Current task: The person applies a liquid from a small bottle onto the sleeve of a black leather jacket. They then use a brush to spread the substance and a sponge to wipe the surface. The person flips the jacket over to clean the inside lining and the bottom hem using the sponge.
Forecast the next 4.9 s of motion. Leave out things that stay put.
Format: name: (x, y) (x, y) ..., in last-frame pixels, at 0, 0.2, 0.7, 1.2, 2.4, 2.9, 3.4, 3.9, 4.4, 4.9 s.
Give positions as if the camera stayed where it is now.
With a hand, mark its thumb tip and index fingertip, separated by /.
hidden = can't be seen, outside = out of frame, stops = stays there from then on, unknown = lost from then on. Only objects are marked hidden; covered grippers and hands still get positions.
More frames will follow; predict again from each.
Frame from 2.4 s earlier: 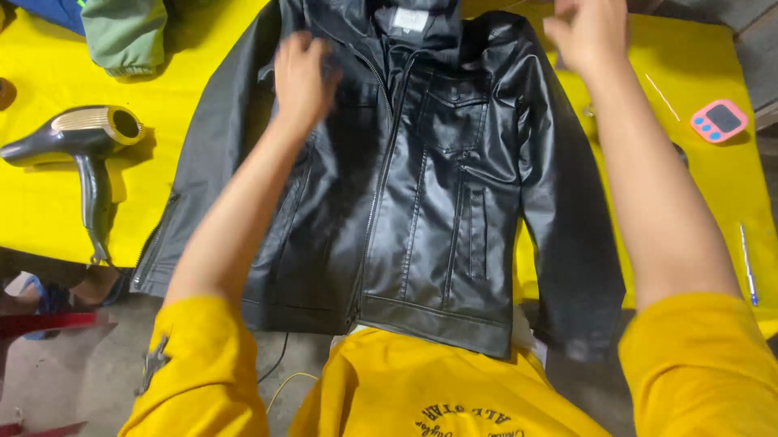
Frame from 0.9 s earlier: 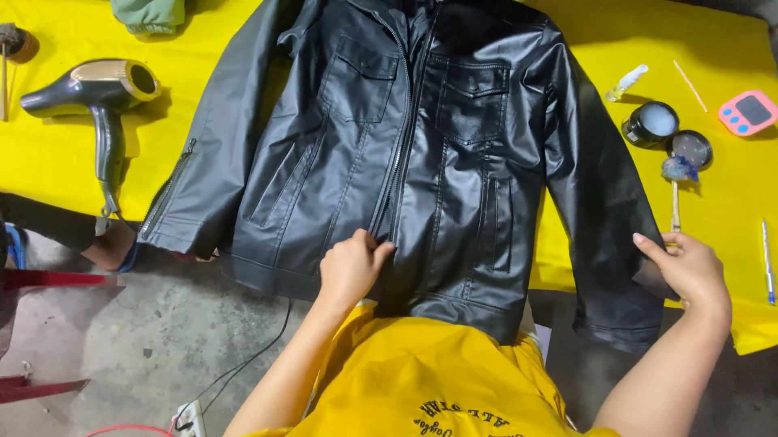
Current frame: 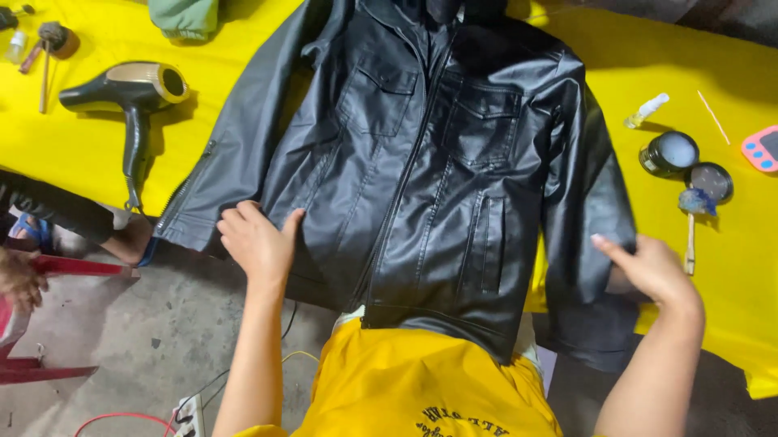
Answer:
black leather jacket: (407, 176) (405, 172) (378, 171) (384, 187) (400, 183) (353, 23) (382, 59) (400, 84) (432, 78) (434, 120)
dark brown sponge: (622, 282) (569, 288) (461, 343) (522, 183) hidden hidden hidden (590, 206) hidden hidden
left hand: (300, 210)/(253, 209) (342, 197)/(306, 178) (425, 202)/(425, 177) (465, 252)/(472, 245) (468, 307)/(490, 290) outside unknown
right hand: (595, 239)/(620, 263) (519, 256)/(558, 269) (408, 340)/(425, 324) (479, 146)/(452, 110) (448, 33)/(450, 32) unknown

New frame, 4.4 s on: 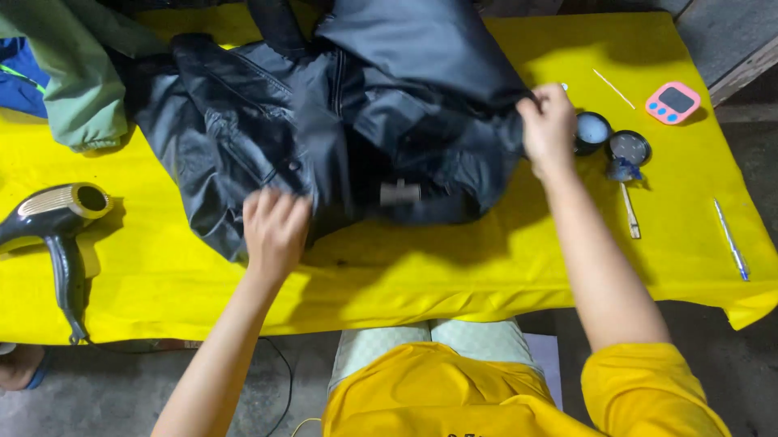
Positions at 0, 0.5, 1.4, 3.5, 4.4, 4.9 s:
black leather jacket: (340, 127) (356, 163) (372, 136) (367, 128) (364, 42) (382, 130)
dark brown sponge: hidden hidden hidden hidden (471, 57) (546, 188)
left hand: (315, 210)/(309, 205) (306, 256)/(281, 218) (305, 42)/(301, 28) (245, 164)/(236, 170) (297, 70)/(300, 41) (310, 213)/(306, 216)
right hand: (520, 105)/(527, 97) (510, 160)/(527, 138) (445, 16)/(460, 21) (538, 109)/(550, 112) (457, 58)/(456, 66) (515, 165)/(520, 167)

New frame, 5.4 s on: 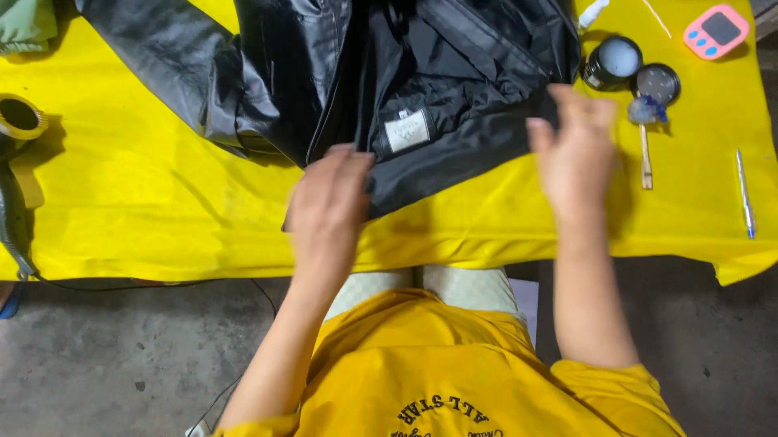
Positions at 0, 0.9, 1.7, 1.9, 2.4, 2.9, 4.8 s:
black leather jacket: (389, 85) (381, 61) (363, 76) (361, 75) (358, 76) (358, 76) (348, 61)
left hand: (359, 197)/(357, 161) (301, 42)/(292, 41) (221, 107)/(206, 128) (208, 67)/(201, 73) (372, 186)/(373, 156) (409, 208)/(406, 164) (526, 172)/(534, 122)
right hand: (537, 127)/(560, 97) (456, 30)/(473, 16) (363, 221)/(336, 208) (361, 208)/(334, 197) (436, 168)/(434, 138) (467, 162)/(471, 133) unknown

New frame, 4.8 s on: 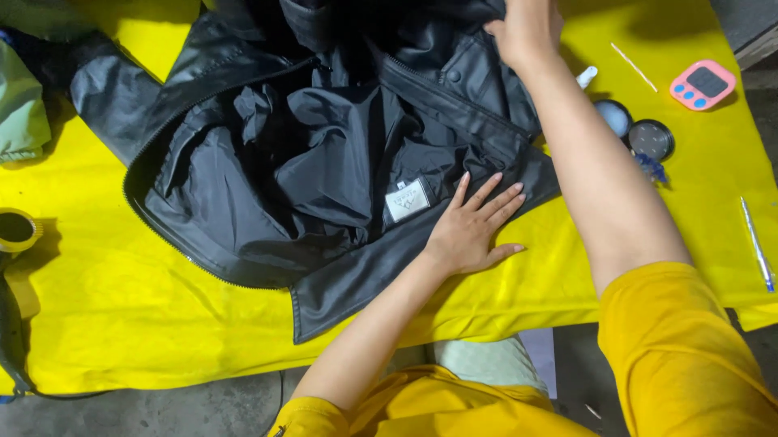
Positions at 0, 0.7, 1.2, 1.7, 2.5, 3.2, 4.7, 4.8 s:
dark brown sponge: hidden (594, 227) (606, 202) (582, 177) (619, 119) (595, 121) stops
small spray bottle with white top: (586, 78) (586, 78) (586, 78) (586, 78) (586, 78) (585, 82) (580, 106) (580, 106)
left hand: (525, 250)/(527, 196) (507, 226)/(539, 190) (536, 231)/(546, 197) (561, 232)/(559, 192) (567, 223)/(564, 179) (566, 222)/(563, 179) (494, 279)/(493, 231) (496, 277)/(493, 228)

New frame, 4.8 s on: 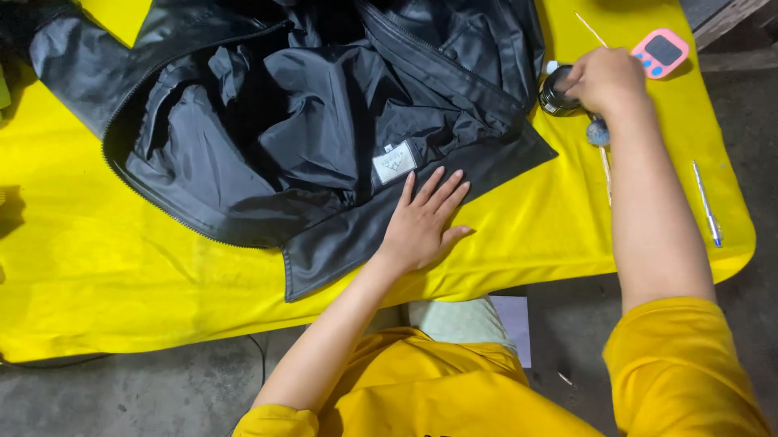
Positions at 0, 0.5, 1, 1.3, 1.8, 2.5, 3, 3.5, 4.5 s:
black leather jacket: (322, 121) (322, 121) (322, 121) (322, 121) (334, 134) (333, 141) (338, 146) (334, 156) (332, 156)
dark brown sponge: (565, 83) (568, 84) (581, 81) (574, 79) (575, 77) (571, 80) (321, 253) (320, 251) (303, 259)
left hand: (473, 227)/(471, 183) (459, 242)/(457, 195) (368, 281)/(344, 233) (359, 280)/(340, 237) (292, 267)/(283, 253) (299, 266)/(286, 228) (289, 273)/(270, 236) (299, 295)/(265, 240) (222, 282)/(257, 249)
right hand: (568, 86)/(571, 80) (571, 92)/(574, 80) (574, 92)/(579, 79) (576, 87)/(579, 78) (576, 87)/(582, 72) (569, 93)/(578, 62) (324, 275)/(303, 236) (310, 260)/(307, 242) (285, 270)/(282, 254)

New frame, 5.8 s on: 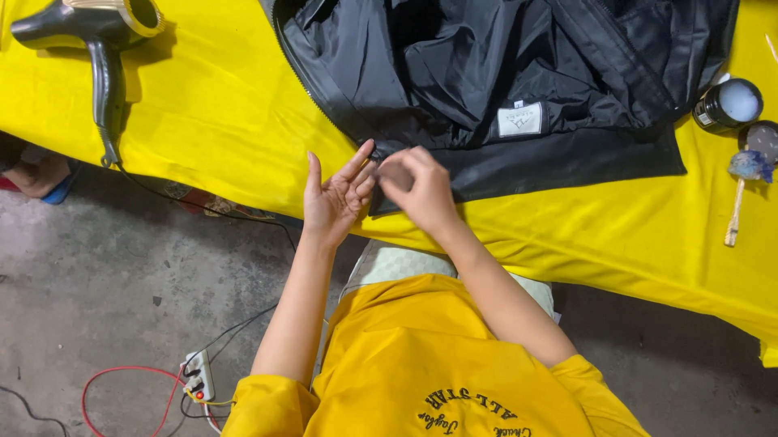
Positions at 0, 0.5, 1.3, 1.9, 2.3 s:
dark brown sponge: (396, 177) (446, 157) (430, 177) (414, 196) (414, 187)
left hand: (308, 157)/(370, 148) (312, 159)/(361, 142) (363, 156)/(411, 149) (385, 168)/(396, 164) (384, 147)/(409, 155)
right hand: (380, 182)/(381, 163) (422, 169)/(439, 137) (410, 183)/(425, 157) (394, 207)/(398, 181) (395, 194)/(404, 172)

